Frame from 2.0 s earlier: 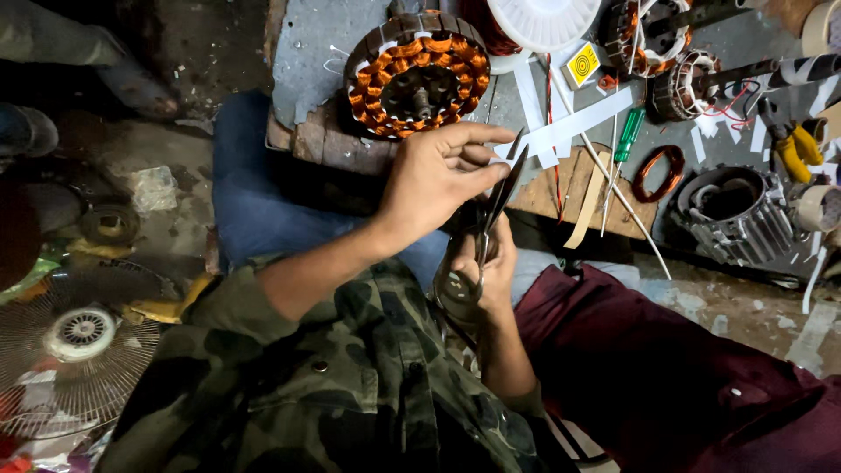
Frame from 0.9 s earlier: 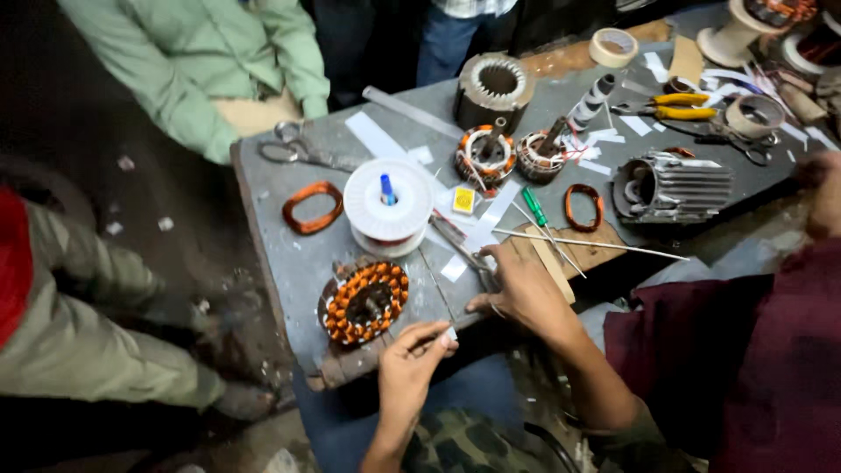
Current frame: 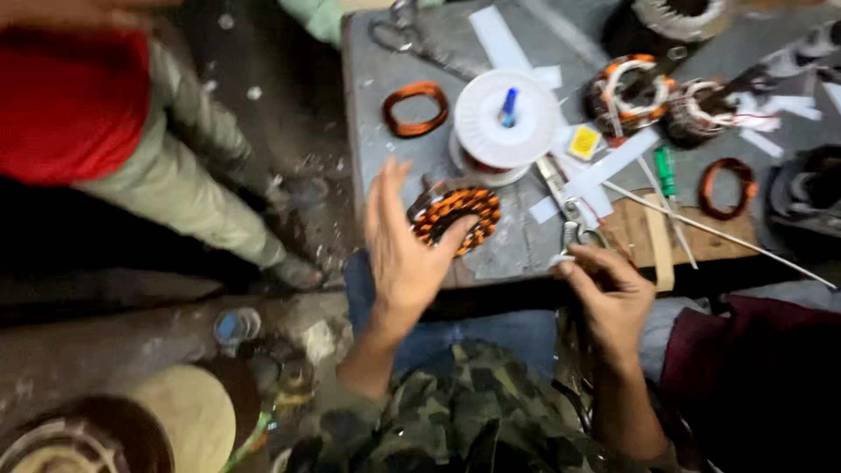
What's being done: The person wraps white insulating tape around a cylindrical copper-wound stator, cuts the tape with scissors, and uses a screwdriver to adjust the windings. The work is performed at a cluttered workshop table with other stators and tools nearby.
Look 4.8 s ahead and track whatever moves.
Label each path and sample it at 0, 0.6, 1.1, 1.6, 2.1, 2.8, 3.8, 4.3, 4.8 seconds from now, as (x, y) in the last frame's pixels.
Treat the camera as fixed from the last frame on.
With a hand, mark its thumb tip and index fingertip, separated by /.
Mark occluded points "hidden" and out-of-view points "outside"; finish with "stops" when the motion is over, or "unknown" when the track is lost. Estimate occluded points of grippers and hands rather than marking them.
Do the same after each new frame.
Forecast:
flat copper-wound stator with shaft: (456, 218) (461, 253) (458, 271) (462, 274) (463, 275) (460, 276) (449, 268) stops
small white insulation piece: (564, 259) (509, 266) (493, 264) (487, 269) (479, 268) (479, 268) (482, 256) (481, 262) (475, 264)
left hand: (463, 225)/(398, 174) (469, 267)/(452, 224) (477, 283)/(459, 239) (474, 283)/(462, 246) (470, 278)/(464, 248) (468, 274)/(460, 244) stops
right hand: (563, 271)/(568, 257) (515, 268)/(517, 265) (505, 265)/(497, 262) (499, 265)/(493, 265) (491, 284)/(478, 270) (487, 285)/(474, 269) (497, 286)/(480, 255) (493, 290)/(480, 261) (488, 287)/(477, 261)

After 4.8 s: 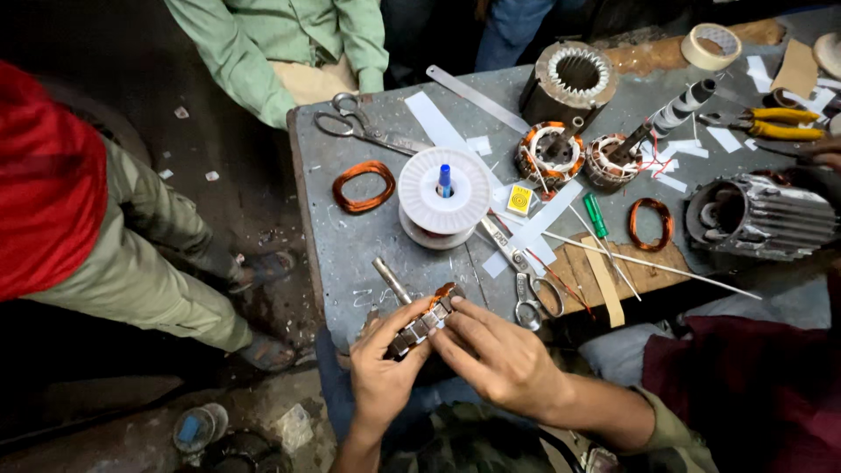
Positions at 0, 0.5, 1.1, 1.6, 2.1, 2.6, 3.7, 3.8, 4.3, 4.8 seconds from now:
flat copper-wound stator with shaft: (419, 326) (429, 336) (436, 333) (433, 330) (430, 312) (435, 308) (418, 291) (402, 279) stops
large silver tailor's scissors: (518, 261) (518, 261) (518, 261) (518, 261) (518, 261) (518, 261) (518, 261) (518, 261) (533, 264) (557, 279)
long white insulating strip: (534, 227) (534, 227) (534, 227) (534, 227) (534, 227) (534, 227) (534, 227) (534, 227) (544, 215) (543, 252)
small white insulation piece: (438, 327) (439, 338) (438, 347) (434, 339) hidden hidden hidden hidden hidden hidden
left hand: (434, 337)/(423, 300) (440, 350)/(411, 309) (441, 365)/(406, 351) (441, 354)/(400, 341) (428, 331)/(389, 308) (415, 322)/(414, 315) (398, 282)/(397, 270) (410, 273)/(403, 267) (528, 329)/(506, 271) (506, 333)/(519, 310)
right hand: (454, 347)/(439, 326) (438, 338)/(442, 300) (439, 356)/(446, 319) (433, 351)/(442, 313) (454, 304)/(466, 298) (453, 304)/(450, 307) (545, 311)/(536, 282) (568, 316)/(554, 276) (561, 313)/(568, 271) (542, 313)/(555, 283)

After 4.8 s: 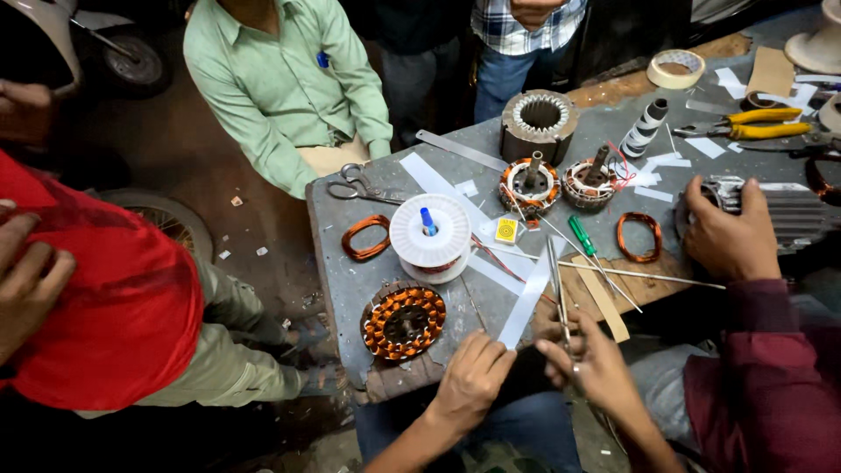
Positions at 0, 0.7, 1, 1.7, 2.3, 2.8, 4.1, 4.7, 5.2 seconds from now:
large silver tailor's scissors: (562, 315) (570, 292) (596, 328) (535, 366) (534, 364) (543, 368) (537, 319) (517, 291) (510, 299)
long white insulating strip: (534, 290) (545, 299) (547, 301) (549, 298) (544, 292) (534, 284) stops
small white insulation piece: hidden hidden hidden hidden (492, 335) (487, 339) (497, 351) (492, 362) (490, 363)
left hand: (504, 368)/(511, 344) (508, 337)/(501, 319) (502, 333)/(496, 317) (499, 340)/(488, 318) (497, 342)/(489, 322) (487, 342)/(486, 326) (493, 352)/(493, 339) (486, 365)/(489, 349) (482, 366)/(478, 345)
right hand: (544, 348)/(554, 319) (531, 317)/(555, 297) (561, 358)/(585, 314) (534, 427)/(521, 363) (517, 416)/(515, 360) (533, 424)/(528, 360) (524, 361)/(540, 307) (536, 333)/(526, 304) (507, 367)/(499, 360)

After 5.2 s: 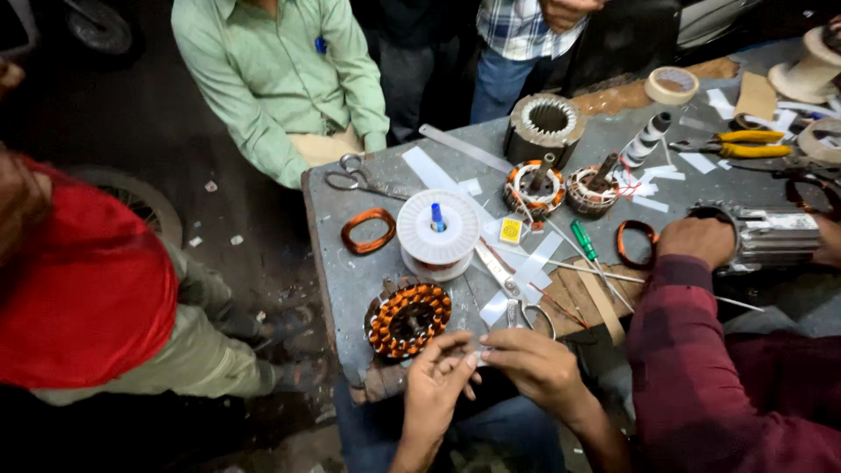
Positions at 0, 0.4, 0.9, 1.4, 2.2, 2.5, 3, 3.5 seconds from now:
flat copper-wound stator with shaft: (407, 318) (407, 318) (423, 334) (429, 347) (427, 354) stops
small white insulation piece: (480, 356) (505, 362) (468, 347) (444, 352) (443, 351) (444, 350) (444, 348) (444, 358)
left hand: (471, 359)/(467, 338) (398, 327)/(345, 290) (427, 351)/(410, 314) (439, 369)/(420, 330) (437, 363)/(428, 335) (437, 359)/(427, 333) (440, 366)/(429, 330) (445, 376)/(428, 335)
right hand: (497, 361)/(490, 353) (513, 368)/(513, 354) (477, 348)/(477, 342) (453, 357)/(450, 350) (451, 362)/(443, 353) (453, 363)/(441, 351) (453, 363)/(439, 345) (449, 361)/(450, 326)

